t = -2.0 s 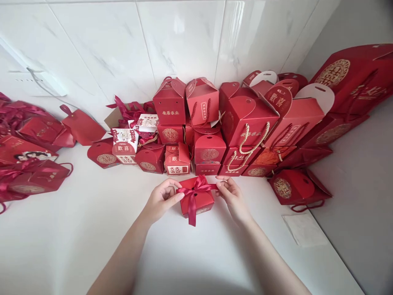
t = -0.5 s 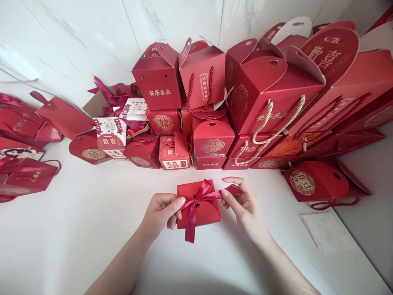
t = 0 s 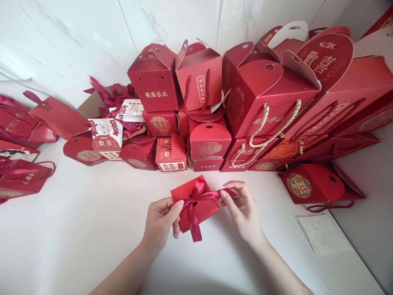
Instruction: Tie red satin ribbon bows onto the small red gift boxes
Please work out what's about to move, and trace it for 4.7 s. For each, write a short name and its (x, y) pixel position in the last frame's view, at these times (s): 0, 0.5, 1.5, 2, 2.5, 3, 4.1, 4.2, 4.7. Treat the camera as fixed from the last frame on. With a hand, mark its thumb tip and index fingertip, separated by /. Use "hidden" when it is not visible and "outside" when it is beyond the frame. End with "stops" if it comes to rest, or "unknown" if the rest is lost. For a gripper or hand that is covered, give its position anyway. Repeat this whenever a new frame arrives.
small red gift box with satin bow: (195, 203) (196, 202) (203, 227) stops
left hand: (182, 200)/(174, 222) (179, 198)/(174, 219) (196, 239)/(184, 231) (197, 239)/(186, 232) (197, 237)/(185, 230) (193, 228)/(179, 228) (196, 217)/(195, 217) (192, 214)/(187, 216) (186, 212)/(178, 224)
right hand: (223, 193)/(225, 189) (218, 190)/(217, 188) (216, 207)/(226, 221) (215, 207)/(227, 220) (216, 206)/(227, 221) (221, 202)/(223, 223) (222, 185)/(212, 198) (226, 186)/(214, 193) (231, 217)/(236, 232)

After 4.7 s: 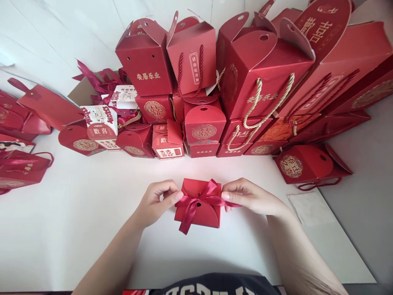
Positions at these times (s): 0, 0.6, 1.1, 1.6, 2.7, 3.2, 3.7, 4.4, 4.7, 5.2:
right hand: (223, 195)/(228, 209) (217, 195)/(231, 206) (220, 200)/(223, 213) (222, 200)/(227, 214) (204, 201)/(201, 202) (211, 190)/(209, 186) (223, 201)/(237, 209) (223, 214)/(220, 212) (231, 202)/(224, 214) (219, 199)/(225, 210)

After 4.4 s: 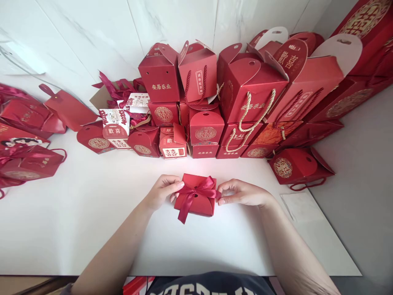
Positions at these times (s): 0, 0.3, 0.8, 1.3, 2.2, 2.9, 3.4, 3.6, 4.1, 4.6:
small red gift box with satin bow: (196, 195) (199, 198) (196, 195) (196, 189) (198, 189) stops
right hand: (221, 204)/(219, 205) (228, 193)/(221, 204) (218, 191)/(223, 202) (219, 183)/(221, 196) (214, 172)/(212, 170) (210, 188)/(202, 173) (210, 188)/(203, 174) (210, 187)/(203, 174) (214, 185)/(206, 180) (219, 175)/(218, 167)

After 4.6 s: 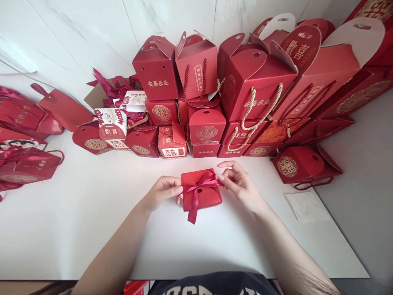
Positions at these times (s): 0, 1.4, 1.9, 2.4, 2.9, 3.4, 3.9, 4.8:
small red gift box with satin bow: (201, 190) (200, 188) (114, 172) (54, 161) (57, 138) stops
small red gift box with gold emblem and cord handle: (91, 138) (91, 138) (91, 138) (91, 138) (91, 138) (91, 158) (91, 187) (179, 173)
left hand: (184, 188)/(179, 199) (190, 201)/(189, 168) unknown
right hand: (221, 176)/(220, 168) (225, 168)/(224, 169) (220, 174)/(219, 174) (217, 178)/(216, 179) (214, 180)/(213, 183) (214, 181)/(211, 185) (212, 187)/(209, 192) (208, 190)/(205, 196)

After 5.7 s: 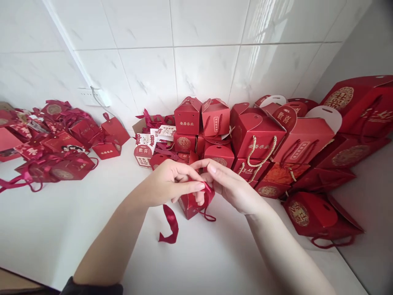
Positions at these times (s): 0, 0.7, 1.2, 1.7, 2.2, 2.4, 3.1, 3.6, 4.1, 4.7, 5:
red satin ribbon length: (171, 221) (208, 185) (197, 182) (216, 179) (236, 201) (234, 195) (230, 201) (231, 206) (228, 203) (237, 212) (233, 211)
left hand: (207, 184)/(207, 193) (195, 212)/(198, 209) (171, 184)/(170, 203) (190, 170)/(193, 185) (199, 177)/(188, 191) (200, 187)/(190, 181) (200, 195)/(203, 187) (203, 192)/(205, 187) stops
right hand: (206, 164)/(192, 171) (232, 164)/(227, 161) (230, 172)/(223, 178) (238, 181)/(231, 175) (219, 184)/(210, 179) (222, 170)/(223, 175) (225, 180)/(226, 195) (220, 181)/(222, 197) (224, 185)/(225, 191) (213, 193)/(226, 214) (212, 188)/(221, 210)

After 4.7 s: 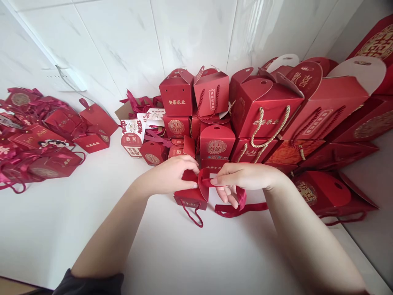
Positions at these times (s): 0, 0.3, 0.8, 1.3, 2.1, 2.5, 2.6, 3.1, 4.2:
red satin ribbon length: (238, 202) (233, 200) (230, 201) (222, 200) (218, 200) (219, 193) (218, 193) (212, 188) (210, 194)
left hand: (198, 183)/(200, 178) (198, 183)/(201, 176) (198, 181)/(201, 179) (200, 176)/(202, 181) (202, 174)/(205, 178) (204, 172)/(203, 180) (201, 166)/(201, 174) (190, 179)/(189, 170) (184, 172)/(188, 171)
right hand: (210, 183)/(225, 205) (208, 177)/(219, 199) (212, 186)/(224, 204) (209, 187)/(213, 203) (209, 187)/(219, 199) (212, 169)/(221, 178) (212, 160)/(214, 167) (208, 153)/(209, 156) (191, 168)/(192, 160)

